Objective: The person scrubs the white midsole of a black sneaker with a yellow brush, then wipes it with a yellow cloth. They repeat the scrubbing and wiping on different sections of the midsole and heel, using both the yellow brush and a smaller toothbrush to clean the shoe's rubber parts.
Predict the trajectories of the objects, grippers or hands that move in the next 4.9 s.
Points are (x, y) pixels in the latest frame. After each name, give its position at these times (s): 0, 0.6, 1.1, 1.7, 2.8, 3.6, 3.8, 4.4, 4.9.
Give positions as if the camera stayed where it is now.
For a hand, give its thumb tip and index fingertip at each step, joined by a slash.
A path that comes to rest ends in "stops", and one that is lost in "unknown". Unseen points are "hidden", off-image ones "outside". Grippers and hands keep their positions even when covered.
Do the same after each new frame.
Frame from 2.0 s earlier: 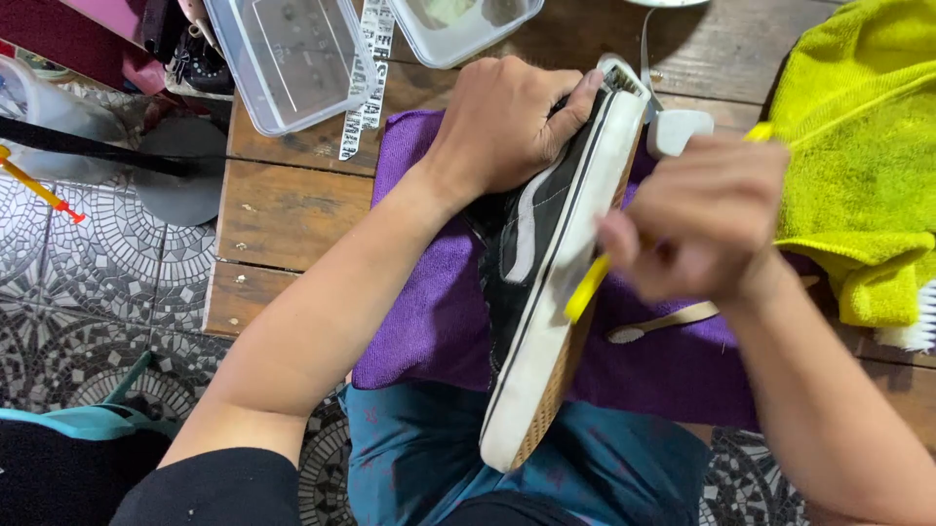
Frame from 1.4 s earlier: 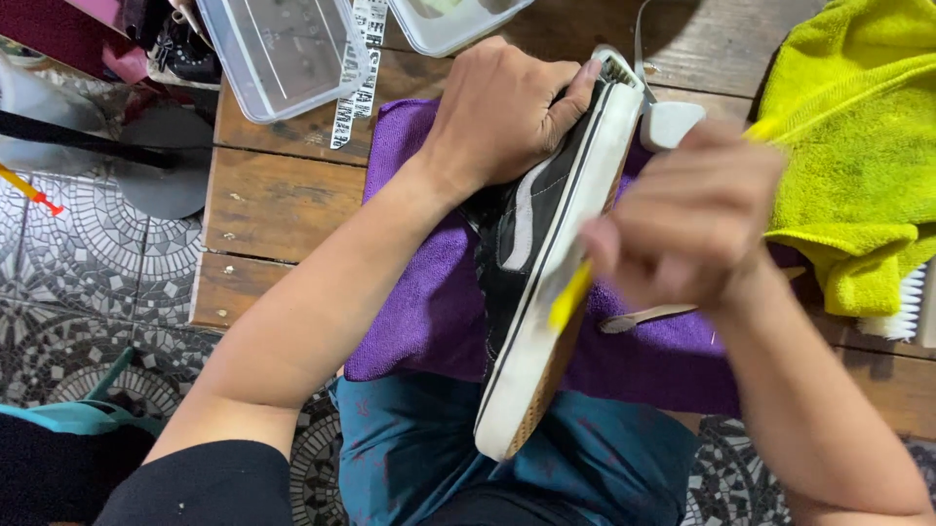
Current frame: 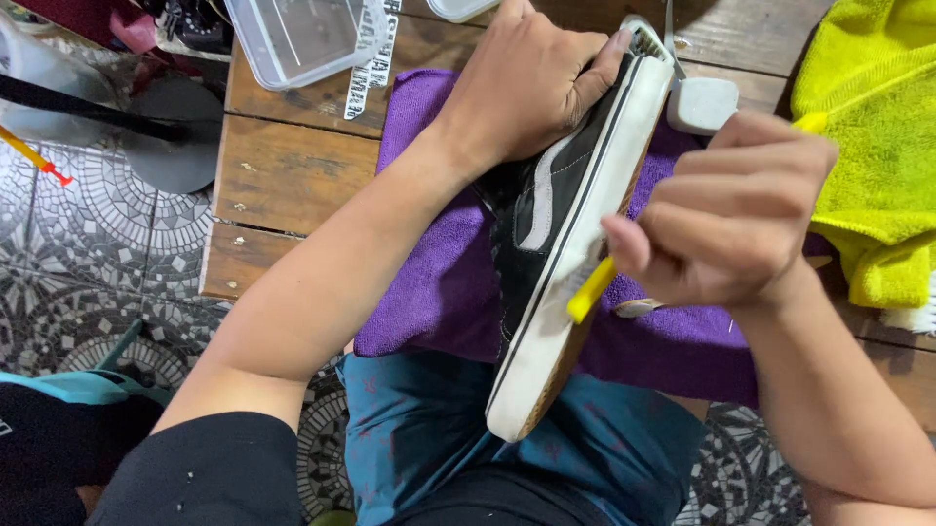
yellow brush: (684, 222) (681, 250) (688, 227) (677, 235) (660, 242) (667, 210) (645, 232) (676, 212) (675, 200)
left hand: (633, 43)/(578, 85) (627, 45)/(582, 83) (629, 46)/(581, 88) (630, 44)/(588, 82) (631, 46)/(591, 74) (635, 49)/(591, 77) (635, 48)/(593, 80) (636, 48)/(594, 76) (634, 47)/(590, 85)
right hand: (609, 219)/(693, 257) (623, 300)/(688, 284) (636, 255)/(682, 260) (623, 258)/(678, 270) (596, 251)/(650, 289) (597, 183)/(690, 222) (555, 215)/(639, 251) (592, 179)/(677, 228) (599, 166)/(676, 214)

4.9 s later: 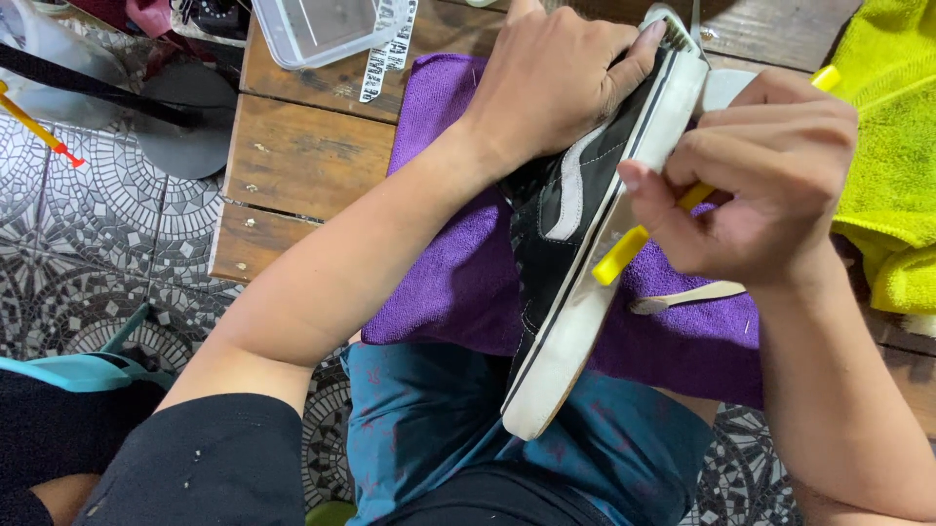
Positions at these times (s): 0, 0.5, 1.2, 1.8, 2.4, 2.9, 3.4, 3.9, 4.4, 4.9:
yellow brush: (702, 190) (685, 208) (726, 148) (711, 172) (714, 188) (722, 193) (729, 167) (698, 246) (869, 86) outside
right hand: (624, 153)/(702, 205) (603, 173)/(685, 232) (652, 110)/(717, 162) (653, 134)/(715, 189) (657, 149)/(715, 205) (676, 154)/(718, 228) (680, 112)/(740, 187) (621, 247)/(701, 302) outside/(862, 83) outside

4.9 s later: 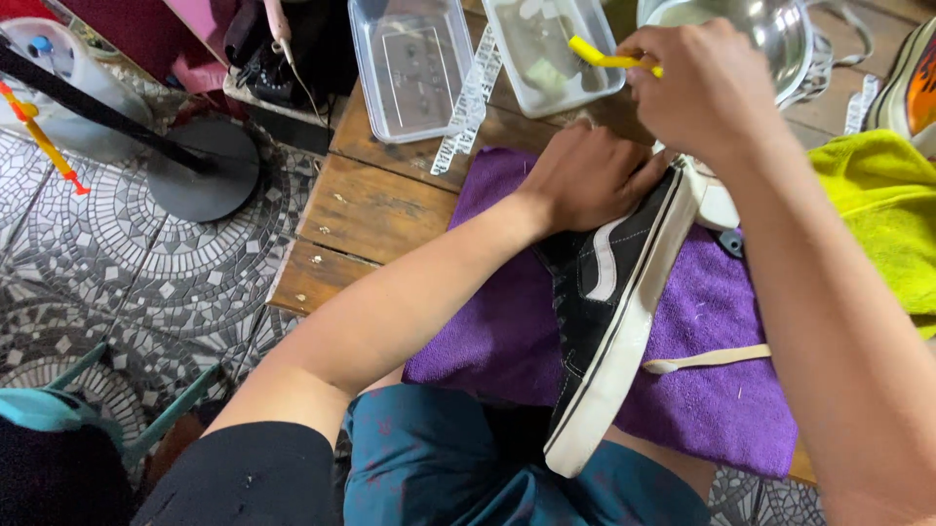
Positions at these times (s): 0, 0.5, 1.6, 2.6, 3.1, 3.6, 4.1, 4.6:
yellow brush: (643, 63) (625, 75) (726, 84) (793, 219) (805, 209) (766, 213) (752, 228) (753, 228)
right hand: (640, 76)/(624, 52) (622, 84)/(619, 71) (717, 85)/(716, 76) (760, 186)/(801, 230) (785, 165)/(810, 218) (730, 172)/(763, 230) (719, 190)/(755, 243) (719, 194)/(752, 241)

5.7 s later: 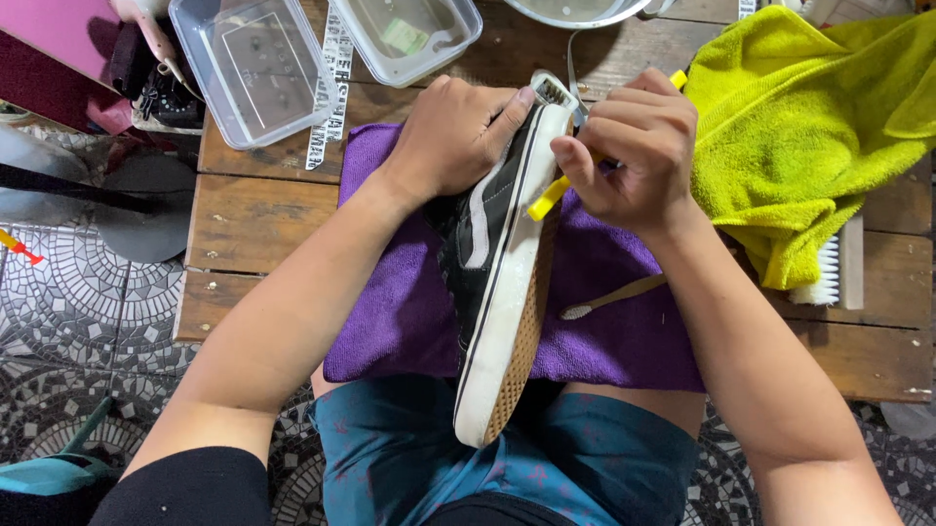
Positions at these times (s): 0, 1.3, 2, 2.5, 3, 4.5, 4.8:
black sneaker with white midsole: (499, 263) (497, 264) (498, 263) (500, 265) (503, 260) (515, 253) (514, 252)
yellow brush: (597, 155) (593, 156) (592, 155) (592, 155) (601, 172) (552, 252) (553, 270)
left hand: (530, 96)/(494, 136) (530, 94)/(488, 136) (530, 98)/(489, 136) (532, 97)/(506, 133) (530, 94)/(504, 132) (529, 97)/(516, 121) (532, 98)/(515, 121)
right hand: (556, 135)/(602, 167) (561, 158)/(585, 164) (564, 148)/(585, 166) (549, 133)/(606, 173) (551, 151)/(605, 203) (492, 265)/(572, 289) (489, 294)/(563, 315)

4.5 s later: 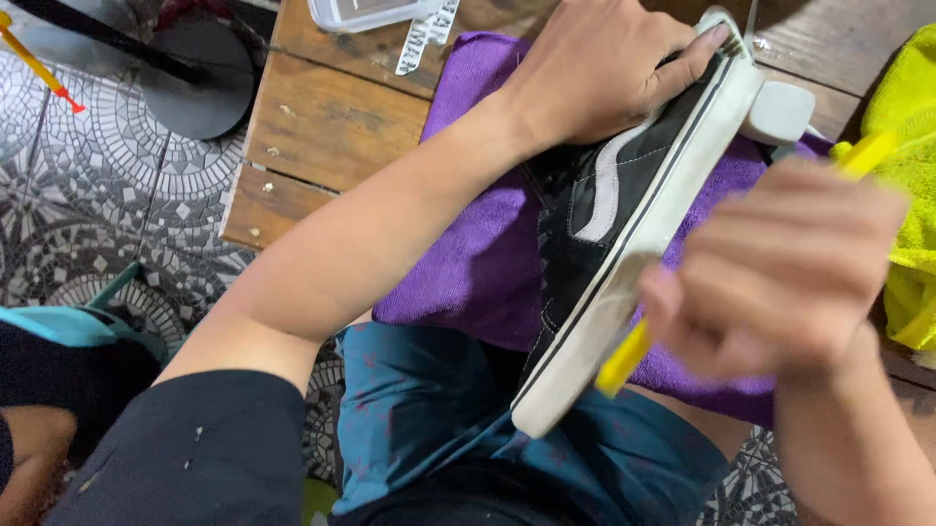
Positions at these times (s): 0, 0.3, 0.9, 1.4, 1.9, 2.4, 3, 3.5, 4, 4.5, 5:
black sneaker with white midsole: (620, 234) (618, 232) (614, 226) (613, 230) (611, 230) (609, 230) (610, 230) (608, 231) (612, 231) (601, 227) (615, 230)
yellow brush: (740, 266) (737, 292) (721, 306) (773, 255) (789, 242) (728, 289) (748, 256) (745, 219) (749, 209) (726, 220) (760, 216)
right hand: (654, 263)/(741, 317) (646, 302)/(719, 345) (627, 330)/(702, 365) (710, 257)/(761, 307) (724, 235)/(775, 290) (648, 303)/(705, 337) (679, 261)/(714, 300) (664, 196)/(732, 271) (694, 157)/(747, 239) (637, 184)/(716, 259) (703, 166)/(774, 251)

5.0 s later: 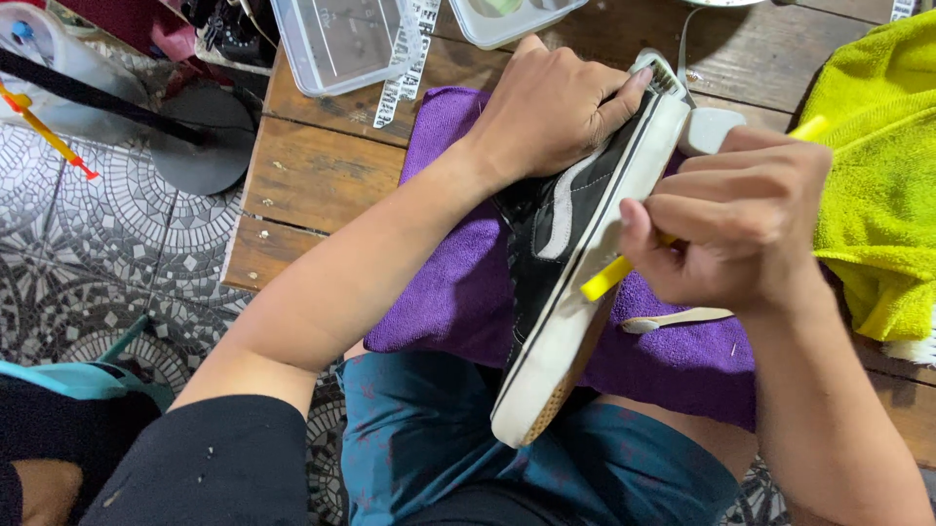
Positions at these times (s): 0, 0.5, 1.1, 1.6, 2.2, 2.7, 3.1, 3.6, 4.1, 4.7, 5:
yellow brush: (682, 225) (653, 237) (684, 211) (678, 201) (705, 188) (706, 199) (730, 152) (736, 160) (736, 156) (770, 117) (777, 105)
right hand: (627, 187)/(700, 254) (570, 212)/(646, 273) (620, 186)/(680, 252) (617, 181)/(667, 237) (652, 160)/(680, 223) (653, 175)/(690, 245) (700, 112)/(712, 192) (704, 127)/(713, 201) (705, 114)/(734, 193) (731, 72)/(747, 154) (737, 57)/(761, 138)

